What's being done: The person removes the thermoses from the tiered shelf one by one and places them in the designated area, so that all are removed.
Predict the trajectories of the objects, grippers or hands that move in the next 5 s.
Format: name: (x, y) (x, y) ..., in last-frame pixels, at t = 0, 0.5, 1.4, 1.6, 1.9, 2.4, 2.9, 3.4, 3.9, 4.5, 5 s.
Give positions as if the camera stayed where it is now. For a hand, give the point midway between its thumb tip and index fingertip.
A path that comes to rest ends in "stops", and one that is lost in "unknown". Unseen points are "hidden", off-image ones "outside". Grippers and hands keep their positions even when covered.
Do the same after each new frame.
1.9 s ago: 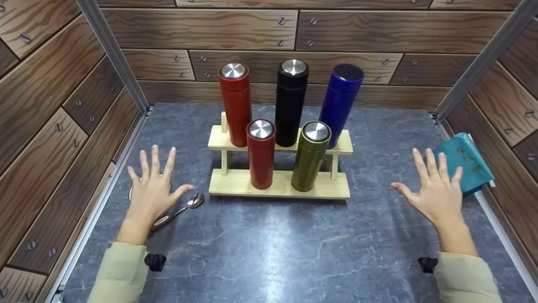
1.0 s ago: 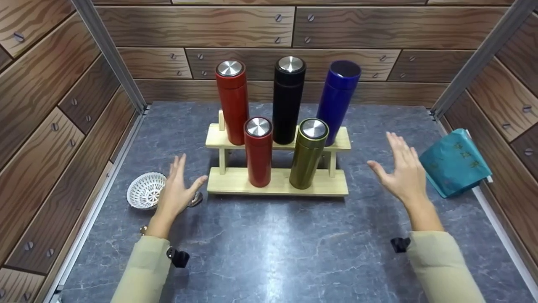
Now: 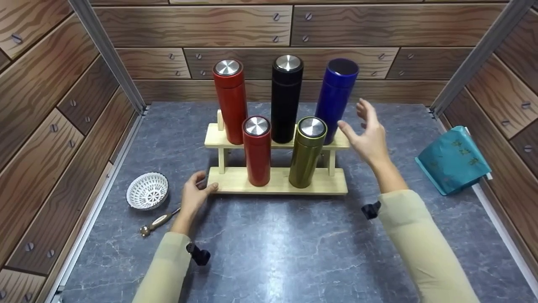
blue thermos: (335, 100) (335, 100) (338, 99) (346, 97) (358, 98) (384, 98) (401, 111) (387, 126) (375, 136) (368, 142) (367, 143)
right hand: (354, 116) (346, 109) (341, 106) (348, 104) (360, 104) (386, 105) (404, 114) (391, 129) (380, 139) (374, 145) (375, 146)

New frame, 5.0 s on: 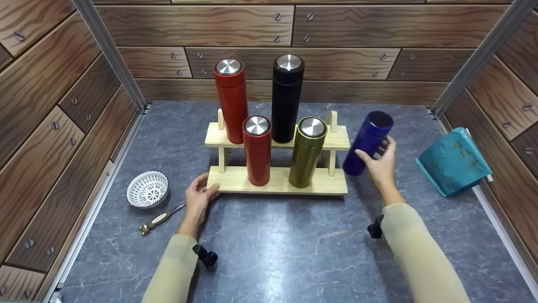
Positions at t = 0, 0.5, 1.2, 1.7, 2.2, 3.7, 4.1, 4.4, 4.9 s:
black thermos: (286, 98) (286, 98) (286, 98) (286, 98) (286, 98) (286, 98) (286, 100) (292, 101) (305, 100)
right hand: (375, 147) (385, 144) (397, 129) (382, 119) (355, 110) (300, 82) (296, 81) (302, 82) (317, 83)

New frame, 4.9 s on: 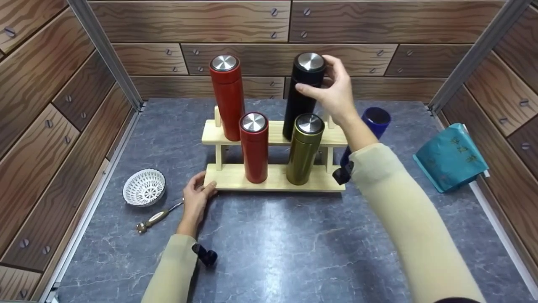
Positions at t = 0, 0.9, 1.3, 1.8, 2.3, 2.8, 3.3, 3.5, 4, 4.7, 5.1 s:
black thermos: (302, 97) (333, 96) (343, 103) (352, 111) (369, 124) (377, 141) (387, 148) (391, 148) stops
right hand: (314, 79) (347, 80) (359, 86) (372, 94) (390, 109) (400, 126) (408, 135) (413, 135) (414, 133) stops

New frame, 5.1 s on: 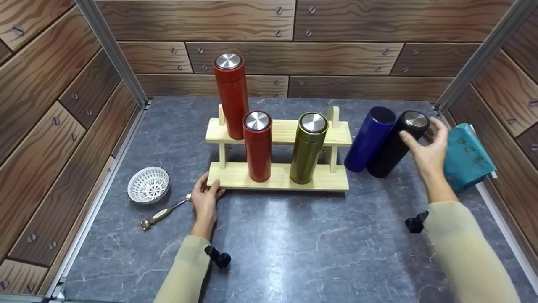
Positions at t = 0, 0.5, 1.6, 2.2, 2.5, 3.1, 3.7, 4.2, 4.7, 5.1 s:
right hand: (418, 131) (437, 124) (427, 93) (375, 86) (355, 83) (309, 79) (267, 76) (249, 73) (240, 73) (235, 82)

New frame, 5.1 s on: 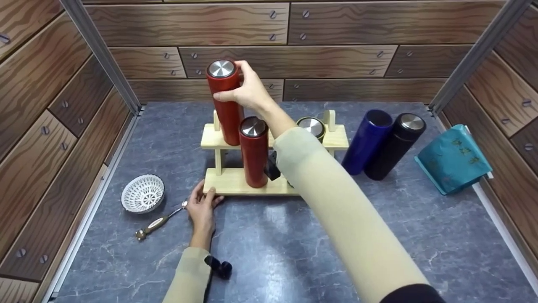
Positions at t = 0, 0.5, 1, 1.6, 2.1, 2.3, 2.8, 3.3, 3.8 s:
red thermos: (227, 104) (233, 99) (252, 89) (287, 85) (310, 90) (323, 92) (347, 104) (365, 127) (380, 146)
right hand: (230, 87) (237, 83) (258, 76) (297, 69) (320, 73) (335, 76) (359, 88) (380, 110) (398, 131)

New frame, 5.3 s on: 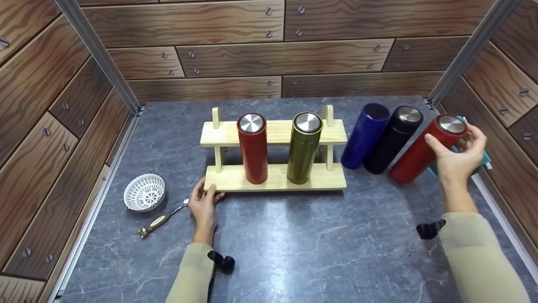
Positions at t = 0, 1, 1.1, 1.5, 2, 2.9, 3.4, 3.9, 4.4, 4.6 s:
right hand: (447, 135) (438, 136) (439, 139) (439, 151) (427, 160) (362, 159) (331, 151) (316, 147) stops

